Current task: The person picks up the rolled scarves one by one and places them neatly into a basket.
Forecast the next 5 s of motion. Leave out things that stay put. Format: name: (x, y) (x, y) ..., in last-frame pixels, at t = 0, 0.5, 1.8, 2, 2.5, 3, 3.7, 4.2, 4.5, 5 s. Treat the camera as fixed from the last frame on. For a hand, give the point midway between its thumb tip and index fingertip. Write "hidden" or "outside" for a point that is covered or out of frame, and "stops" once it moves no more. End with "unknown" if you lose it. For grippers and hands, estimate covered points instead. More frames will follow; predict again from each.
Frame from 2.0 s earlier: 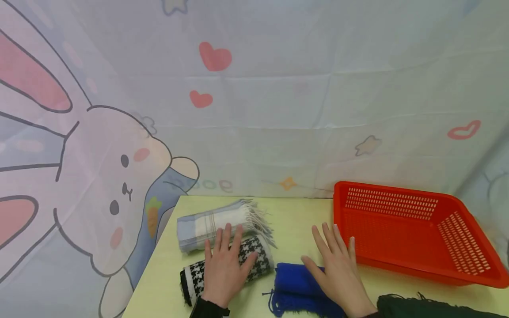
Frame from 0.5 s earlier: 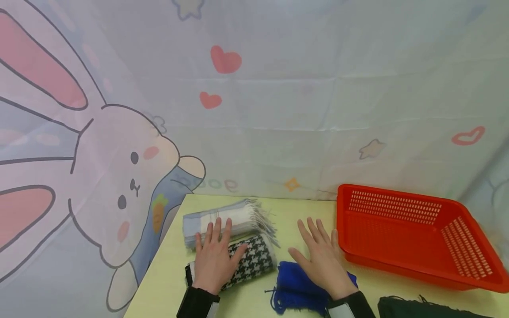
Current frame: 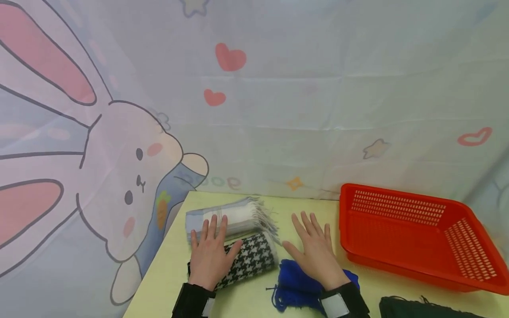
right hand: (292, 224) (287, 222) (281, 214) (279, 213) (275, 209) (271, 208) (267, 205) (267, 202) unknown

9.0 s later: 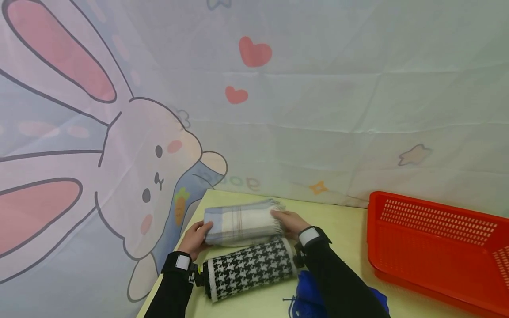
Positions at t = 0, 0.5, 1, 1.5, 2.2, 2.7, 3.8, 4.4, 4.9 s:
light blue and white plaid rolled scarf: (243, 222) (245, 217) (252, 210) (265, 206) (282, 202) (290, 202) (305, 200) (317, 201) (324, 201)
left hand: (219, 216) (222, 211) (228, 202) (239, 197) (254, 194) (260, 192) (272, 190) (281, 190) (289, 189)
right hand: (281, 208) (284, 203) (293, 196) (307, 195) (324, 194) (332, 193) (350, 194) (362, 193) (371, 195)

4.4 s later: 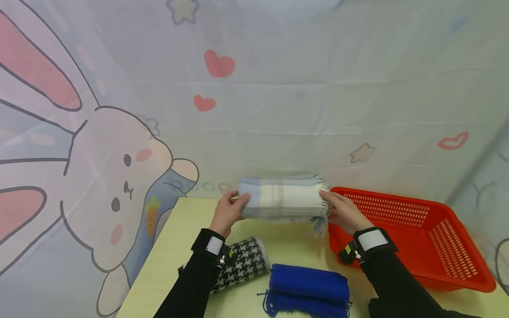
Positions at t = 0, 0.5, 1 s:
light blue and white plaid rolled scarf: (284, 199) (290, 198) (297, 198)
left hand: (251, 190) (258, 189) (264, 189)
right hand: (322, 189) (330, 190) (335, 190)

